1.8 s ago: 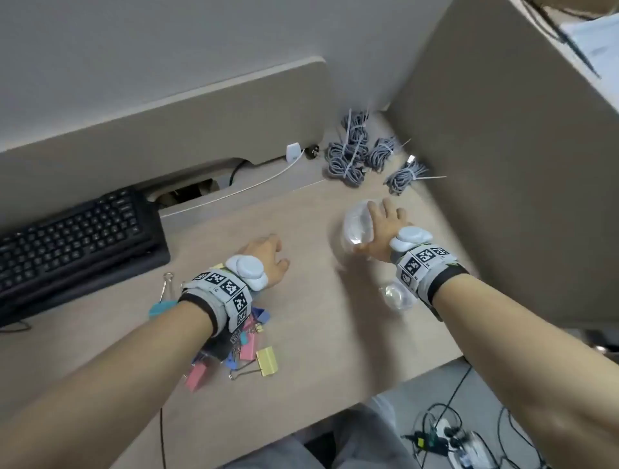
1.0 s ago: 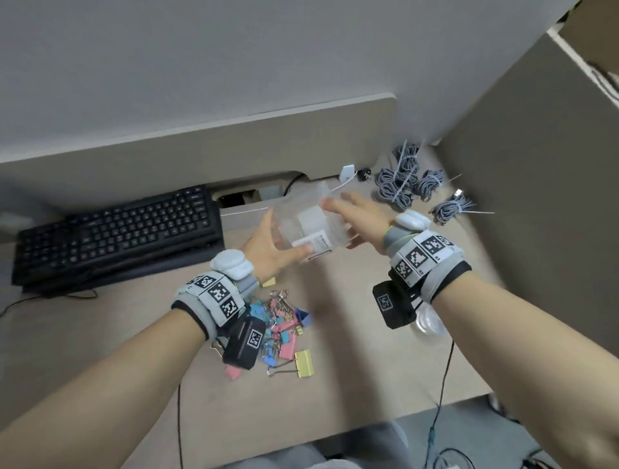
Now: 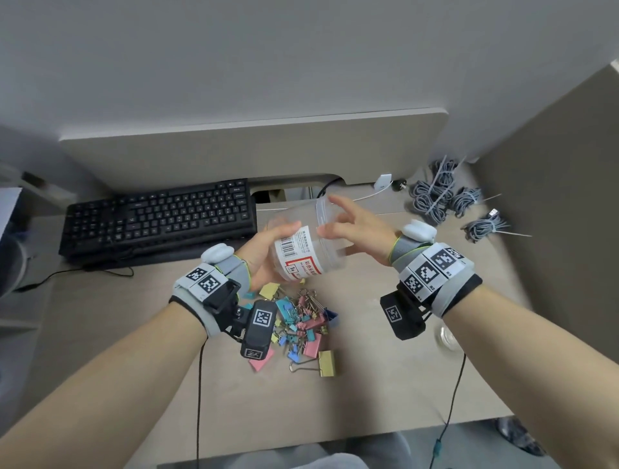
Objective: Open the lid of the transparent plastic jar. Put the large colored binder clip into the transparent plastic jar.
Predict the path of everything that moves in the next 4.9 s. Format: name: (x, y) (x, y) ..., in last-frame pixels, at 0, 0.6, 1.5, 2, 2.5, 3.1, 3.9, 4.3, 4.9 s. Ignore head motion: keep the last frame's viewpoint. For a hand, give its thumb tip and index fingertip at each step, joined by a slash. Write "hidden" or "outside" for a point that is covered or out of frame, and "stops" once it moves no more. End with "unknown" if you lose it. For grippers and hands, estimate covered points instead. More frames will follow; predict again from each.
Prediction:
transparent plastic jar: (304, 246) (272, 249) (233, 275) (246, 284) (251, 275) (255, 277) (255, 269) stops
round transparent jar lid: (332, 225) (360, 233) (362, 288) stops
large blue binder clip: (330, 316) (330, 316) (324, 319) (332, 291) (337, 256) (307, 252) (285, 248) (294, 257) (308, 270)
large teal binder clip: (286, 309) (286, 309) (286, 309) (286, 308) (294, 283) (251, 284) (258, 273) (260, 279) (264, 282)
left hand: (302, 227)/(311, 241) (266, 230)/(278, 244) (212, 263)/(234, 272) (226, 270)/(246, 280) (232, 257)/(251, 271) (233, 259)/(257, 271) (229, 251)/(263, 261) stops
right hand: (314, 230)/(325, 196) (345, 254)/(363, 206) (309, 320)/(323, 309) (329, 295)/(335, 302) (327, 255)/(336, 262) (299, 245)/(303, 250) (280, 262)/(287, 247) (258, 233)/(278, 252) (280, 260)/(260, 242)

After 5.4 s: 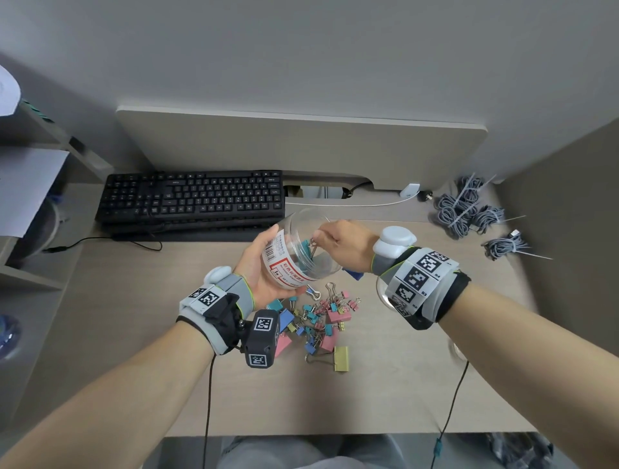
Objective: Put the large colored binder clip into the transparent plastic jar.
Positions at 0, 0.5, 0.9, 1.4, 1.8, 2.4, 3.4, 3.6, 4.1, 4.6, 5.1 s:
transparent plastic jar: (298, 251) (296, 247) (294, 240) (298, 250) (296, 245) (298, 245) (220, 266) (223, 268) (233, 274) (232, 274) (254, 250)
large blue binder clip: (354, 273) (351, 259) (341, 258) (332, 266) (315, 262) (297, 267) (214, 289) (217, 289) (224, 297) (224, 297) (248, 272)
large teal binder clip: (305, 251) (300, 248) (302, 241) (309, 256) (309, 247) hidden (231, 273) (235, 274) (241, 281) (241, 281) (263, 256)
large yellow binder clip: (319, 266) (319, 266) (319, 266) hidden hidden hidden (312, 269) (310, 268) (300, 263) (288, 257) (271, 203)
large yellow binder clip: (292, 278) (292, 278) (292, 278) (292, 278) (292, 278) (292, 278) (292, 278) (292, 278) (290, 280) (301, 256) (287, 221)
left hand: (280, 229)/(303, 245) (275, 227)/(300, 243) (271, 221)/(300, 234) (280, 226)/(308, 239) (272, 222)/(307, 235) (276, 222)/(307, 235) (188, 255)/(218, 262) (192, 256)/(221, 264) (200, 262)/(227, 268) (201, 261)/(228, 269) (228, 234)/(258, 246)
right hand: (316, 231)/(326, 246) (322, 231)/(318, 232) (314, 226)/(316, 237) (300, 235)/(303, 244) (318, 236)/(300, 226) (316, 249)/(301, 253) (321, 276)/(316, 257) (315, 274)/(317, 260) (294, 286)/(300, 268) (289, 269)/(300, 266) (269, 217)/(282, 215)

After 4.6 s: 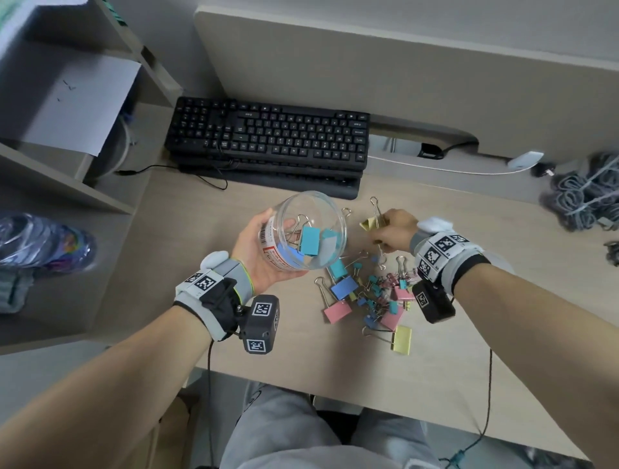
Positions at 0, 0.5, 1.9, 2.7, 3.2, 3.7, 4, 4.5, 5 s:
transparent plastic jar: (303, 232) (335, 210) (338, 197) (335, 203) (274, 213) (255, 232) (266, 229) (273, 240) (278, 226)
large blue binder clip: (291, 255) (325, 234) (326, 221) (321, 222) (264, 234) (245, 250) (255, 250) (261, 259) (267, 245)
large teal binder clip: (309, 241) (343, 218) (354, 209) (352, 204) (288, 214) (269, 231) (279, 231) (286, 241) (291, 226)
large yellow binder clip: (368, 223) (385, 157) (340, 183) (329, 187) (266, 201) (245, 220) (257, 218) (263, 229) (268, 214)
large yellow binder clip: (379, 223) (391, 182) (382, 195) (349, 222) (289, 230) (270, 246) (281, 246) (287, 256) (294, 240)
large teal binder clip: (330, 239) (330, 239) (330, 239) (330, 239) (330, 239) (331, 243) (336, 243) (331, 260) (331, 192)
large teal binder clip: (337, 269) (337, 269) (337, 269) (337, 269) (337, 269) (337, 269) (337, 269) (333, 270) (347, 201)
left hand: (272, 213)/(297, 224) (311, 187)/(339, 205) (309, 173)/(348, 194) (305, 177)/(343, 200) (242, 196)/(278, 210) (222, 215)/(257, 227) (235, 213)/(269, 227) (239, 224)/(273, 237) (246, 208)/(281, 225)
right hand: (363, 236)/(374, 233) (373, 175)/(383, 173) (370, 201)/(378, 187) (380, 180)/(373, 193) (353, 242)/(343, 224) (349, 249)/(322, 230) (341, 256)/(334, 233) (340, 276)/(330, 251) (327, 209)/(337, 191)

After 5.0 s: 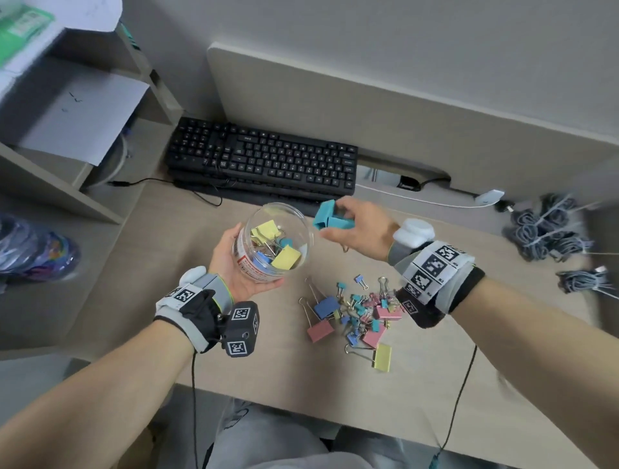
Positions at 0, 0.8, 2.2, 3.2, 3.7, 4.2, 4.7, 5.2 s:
transparent plastic jar: (273, 243) (303, 237) (316, 230) (320, 266) (329, 264) (347, 255) (327, 252) (337, 250)
large yellow binder clip: (265, 231) (302, 219) (310, 216) (317, 255) (324, 252) (342, 243) (322, 240) (331, 238)
large yellow binder clip: (286, 257) (319, 255) (330, 245) (331, 279) (339, 276) (358, 268) (338, 265) (348, 264)
large teal binder clip: (324, 214) (300, 242) (297, 238) (302, 271) (310, 266) (328, 258) (309, 255) (318, 253)
large teal binder clip: (339, 222) (323, 226) (315, 254) (319, 285) (327, 283) (346, 274) (326, 271) (336, 269)
large pink binder clip: (388, 312) (388, 312) (388, 312) hidden hidden (390, 301) (377, 292) (397, 297)
left hand: (245, 224)/(275, 242) (278, 213)/(311, 231) (289, 209)/(321, 229) (296, 249)/(324, 267) (304, 245)/(333, 265) (325, 236)/(350, 257) (306, 232)/(330, 253) (315, 228)/(339, 252)
right hand: (322, 229)/(330, 214) (322, 237)/(319, 210) (355, 210)/(336, 209) (373, 334)/(377, 315) (390, 330)/(392, 313) (399, 292)/(396, 297) (374, 297)/(390, 288) (396, 290)/(406, 294)

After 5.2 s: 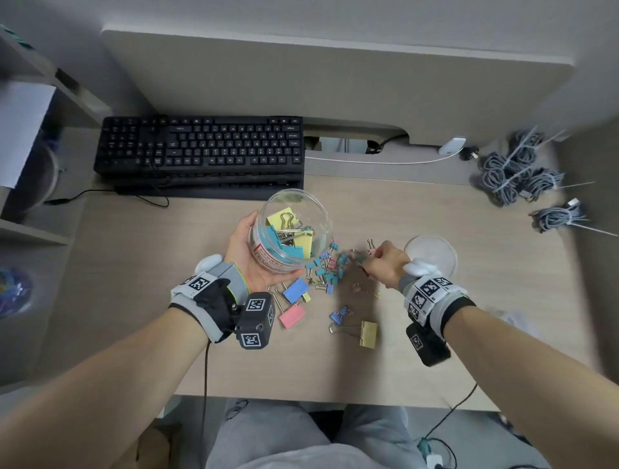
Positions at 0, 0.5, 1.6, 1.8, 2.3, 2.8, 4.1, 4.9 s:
transparent plastic jar: (290, 231) (296, 236) (290, 235) (292, 233) (289, 229) (291, 228) (295, 227) (246, 239)
large teal binder clip: (271, 238) (276, 245) (271, 242) (274, 241) (271, 236) (274, 234) (280, 221) (223, 239)
large teal binder clip: (292, 251) (297, 258) (290, 255) (296, 256) (295, 254) (301, 251) (304, 249) (251, 260)
large pink binder clip: hidden hidden hidden hidden (298, 245) hidden (313, 237) (266, 238)
large pink binder clip: (366, 268) hidden (353, 225) (336, 245) (328, 220) (312, 227) (304, 206) (238, 222)
left hand: (260, 213)/(295, 233) (267, 219)/(300, 238) (260, 216)/(294, 234) (266, 214)/(302, 232) (259, 208)/(300, 229) (265, 206)/(304, 224) (270, 201)/(310, 222) (213, 224)/(252, 239)
right hand: (361, 262)/(374, 264) (352, 289)/(373, 274) (347, 217)/(355, 228) (316, 227)/(329, 234) (296, 234)/(314, 216) (290, 235)/(302, 215) (315, 213)/(312, 178) (303, 260)/(311, 246)

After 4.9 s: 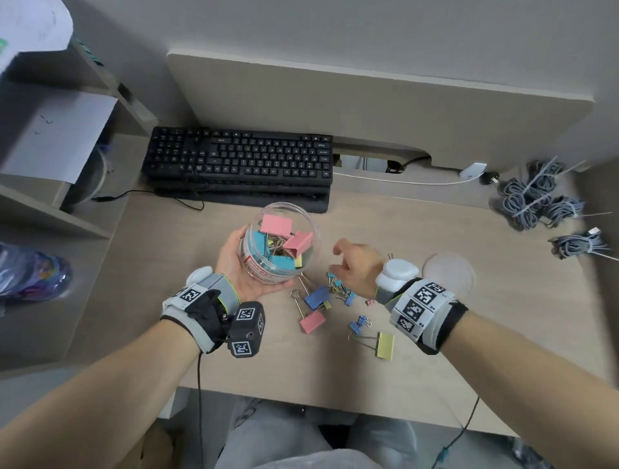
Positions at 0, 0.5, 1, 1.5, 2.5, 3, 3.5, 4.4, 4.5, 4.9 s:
transparent plastic jar: (279, 243) (243, 261) (255, 259) (253, 259) (299, 230) (301, 223) (301, 223) (308, 230) (310, 231) (337, 253)
large teal binder clip: (258, 241) (223, 262) (235, 259) (233, 258) (285, 225) (283, 219) (282, 221) hidden hidden hidden
large teal binder clip: (281, 262) (249, 279) (261, 277) (259, 276) hidden hidden hidden hidden hidden hidden
large pink binder clip: (299, 243) (263, 259) (275, 257) (273, 257) (305, 233) (323, 219) (325, 221) hidden hidden hidden
large pink binder clip: (276, 225) (239, 244) (252, 241) (250, 240) (302, 205) (301, 201) (301, 200) (337, 222) (340, 224) (355, 233)
large blue binder clip: (316, 297) (311, 297) (309, 304) (307, 311) (320, 223) (348, 208) (362, 175) (301, 217) (307, 211) (336, 233)
large pink binder clip: (311, 321) (311, 321) hidden hidden (312, 240) (306, 232) (306, 236) (317, 244) (321, 242) (343, 265)
left hand: (251, 226)/(284, 243) (213, 249)/(247, 257) (226, 245)/(259, 254) (223, 243)/(256, 254) (278, 209)/(310, 224) (272, 203)/(306, 220) (269, 202)/(302, 219) (288, 206)/(320, 220) (290, 208)/(321, 223) (320, 228)/(340, 244)
right hand: (331, 265)/(337, 254) (307, 302)/(314, 276) (306, 320)/(317, 303) (312, 313)/(316, 296) (303, 238)/(325, 221) (329, 220)/(328, 204) (339, 197)/(357, 165) (317, 221)/(310, 220) (325, 216)/(321, 218) (374, 262)/(382, 254)

